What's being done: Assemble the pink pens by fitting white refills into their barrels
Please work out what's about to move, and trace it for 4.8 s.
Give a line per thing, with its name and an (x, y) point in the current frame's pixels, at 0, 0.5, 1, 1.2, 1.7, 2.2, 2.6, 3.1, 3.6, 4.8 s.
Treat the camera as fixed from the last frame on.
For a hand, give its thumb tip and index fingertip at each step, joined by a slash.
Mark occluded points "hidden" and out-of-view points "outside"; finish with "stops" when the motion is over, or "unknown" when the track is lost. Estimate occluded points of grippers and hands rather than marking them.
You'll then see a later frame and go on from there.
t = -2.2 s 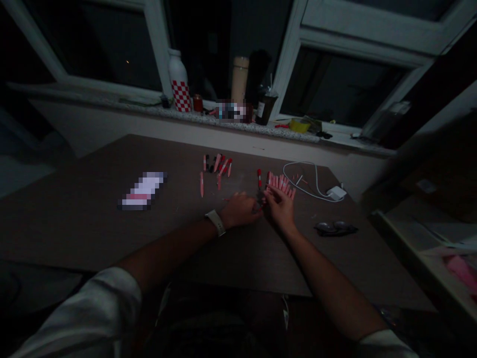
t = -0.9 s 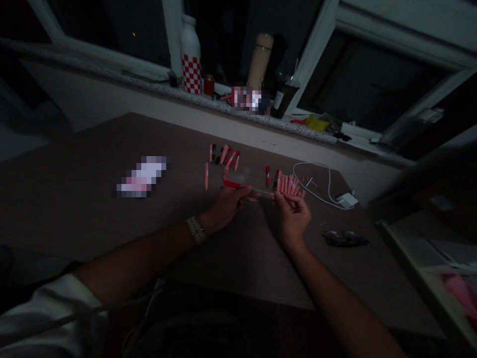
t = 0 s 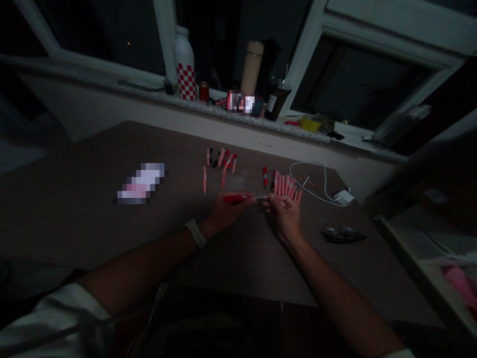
clear pen with red cap: (245, 199) (248, 195) (257, 203) (258, 204) (257, 202) (251, 198) (252, 198) (254, 196) (254, 194) (264, 190)
right hand: (270, 196)/(274, 199) (273, 194)/(277, 194) (283, 191)/(280, 187) (285, 190)/(281, 187) (281, 193)/(279, 193) (278, 194)/(278, 194) (277, 193)/(276, 191) (279, 191)/(279, 190) (285, 189)/(284, 189) (264, 201)/(261, 197)

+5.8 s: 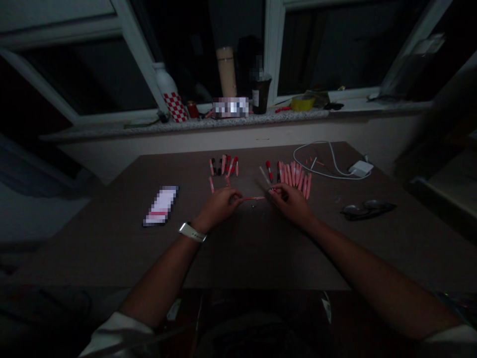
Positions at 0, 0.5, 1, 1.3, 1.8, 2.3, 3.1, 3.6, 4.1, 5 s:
clear pen with red cap: (271, 184) (266, 189) (254, 198) (255, 197) (257, 197) (259, 201) stops
left hand: (243, 201)/(243, 199) (250, 198)/(252, 196) (237, 184)/(236, 185) (236, 187)/(236, 187) (238, 189)/(237, 187) (242, 194)/(243, 193) (246, 198)/(247, 195) stops
right hand: (271, 193)/(271, 190) (267, 196)/(265, 194) (259, 204)/(256, 202) (260, 204)/(256, 201) (264, 200)/(259, 200) (260, 203)/(259, 203) (259, 204)/(260, 205) (259, 204)/(260, 206) (259, 205)/(258, 208) (260, 204)/(260, 211)

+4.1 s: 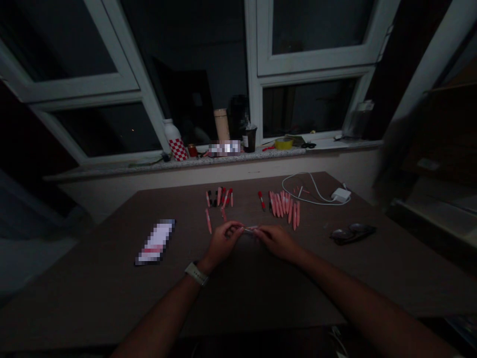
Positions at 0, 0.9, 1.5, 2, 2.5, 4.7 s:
right hand: (254, 235)/(254, 237) (255, 234)/(256, 241) (253, 239)/(255, 234) (253, 239)/(256, 234) (252, 236)/(253, 235) (233, 189)/(236, 188)

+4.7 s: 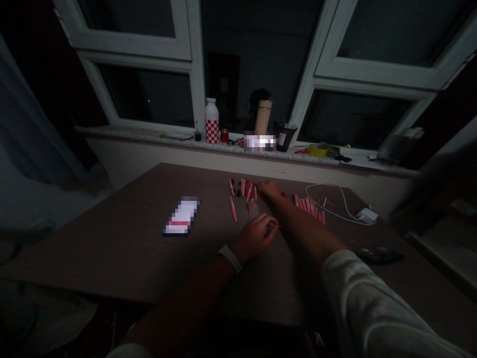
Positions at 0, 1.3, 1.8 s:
pink pen barrel: hidden (312, 194) (298, 221)
right hand: (259, 182)/(262, 182) (311, 200)/(310, 208) (283, 225)/(284, 225)

